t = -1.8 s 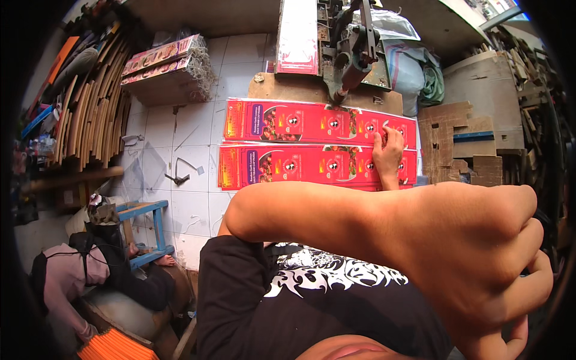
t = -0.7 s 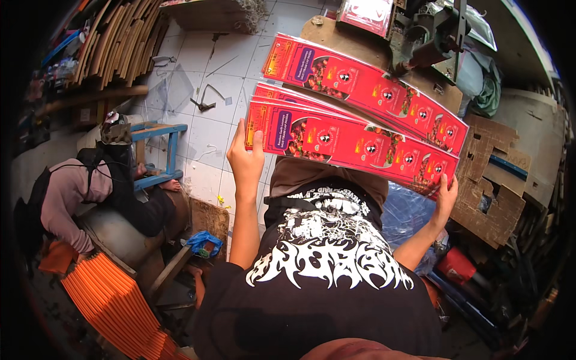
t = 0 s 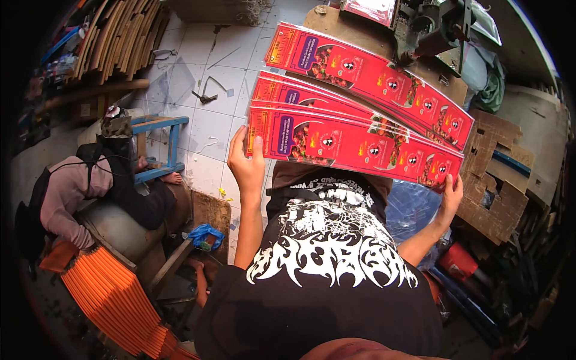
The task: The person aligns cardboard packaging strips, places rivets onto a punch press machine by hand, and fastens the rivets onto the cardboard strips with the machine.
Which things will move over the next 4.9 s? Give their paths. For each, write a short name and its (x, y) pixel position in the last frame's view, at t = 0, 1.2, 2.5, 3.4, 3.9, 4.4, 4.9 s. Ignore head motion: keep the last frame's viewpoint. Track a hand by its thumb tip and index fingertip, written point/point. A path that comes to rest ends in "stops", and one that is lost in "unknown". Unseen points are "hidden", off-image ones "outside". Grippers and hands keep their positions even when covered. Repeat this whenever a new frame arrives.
stack of red printed cardboard strips: (360, 146) (357, 169) (359, 157) (369, 127) (365, 127) (372, 127) (364, 131)
left hand: (257, 137)/(245, 127) (252, 184)/(236, 167) (261, 126)/(253, 113) (239, 94)/(245, 70) (231, 79)/(259, 65) (220, 57)/(241, 72) (269, 62)/(254, 77)
right hand: (449, 174)/(453, 170) (453, 174)/(454, 175) (453, 177)/(450, 172) (469, 190)/(468, 169) (475, 184)/(464, 167) (488, 173)/(465, 164) (469, 146)/(453, 156)

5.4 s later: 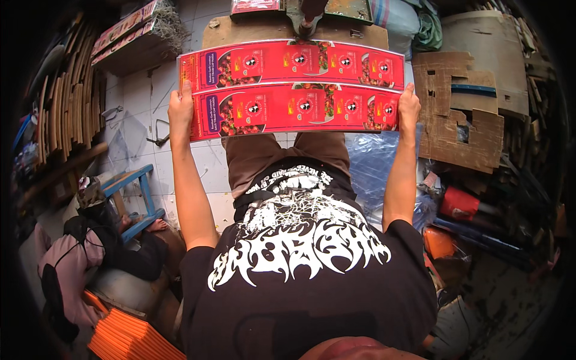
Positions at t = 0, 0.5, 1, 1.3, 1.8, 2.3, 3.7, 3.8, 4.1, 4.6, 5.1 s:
left hand: (186, 81)/(189, 93) (185, 81)/(190, 94) (189, 68)/(169, 62) (243, 68)/(228, 53) stops
right hand: (412, 83)/(405, 92) (406, 82)/(400, 87) (395, 73)/(406, 68) (333, 76)/(348, 60) (334, 73)/(346, 65) (341, 65)/(346, 60) (343, 12)/(340, 12) (344, 13)/(341, 12) (348, 13)/(345, 13) (344, 13)/(335, 9) (338, 11)/(332, 7)

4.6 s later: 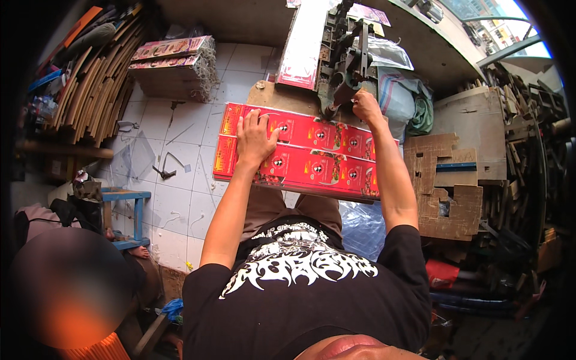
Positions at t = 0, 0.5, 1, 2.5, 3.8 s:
right hand: (356, 101)/(350, 97) (352, 98)/(348, 94) (345, 106)/(347, 109) (335, 109)/(336, 106) (334, 112)/(335, 109)

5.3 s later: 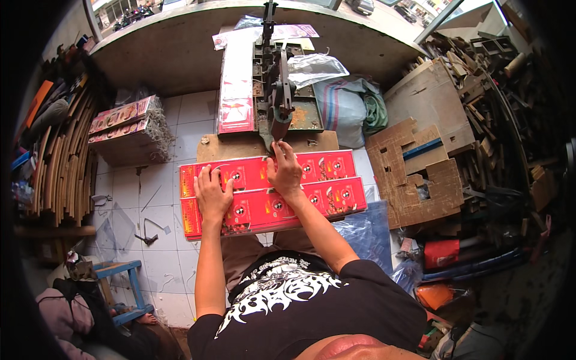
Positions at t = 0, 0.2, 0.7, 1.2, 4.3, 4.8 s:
right hand: (270, 160)/(275, 143) (271, 160)/(276, 143) (272, 160)/(277, 142) (273, 160)/(277, 142) (278, 153)/(282, 152) (320, 144)/(319, 137)

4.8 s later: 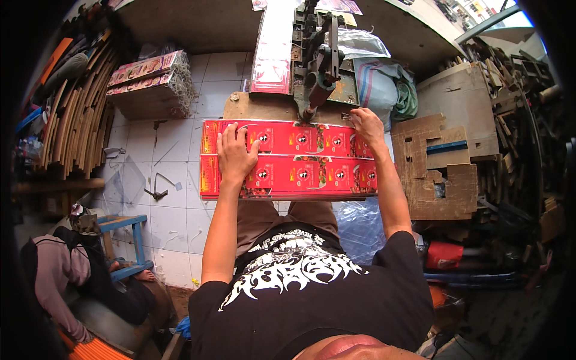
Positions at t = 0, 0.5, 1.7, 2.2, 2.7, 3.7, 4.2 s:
right hand: (352, 119)/(352, 112) (347, 120)/(347, 113) (351, 115)/(343, 107) (354, 114)/(344, 104) (355, 115)/(348, 105) (338, 129)/(349, 112) (339, 128)/(350, 113)

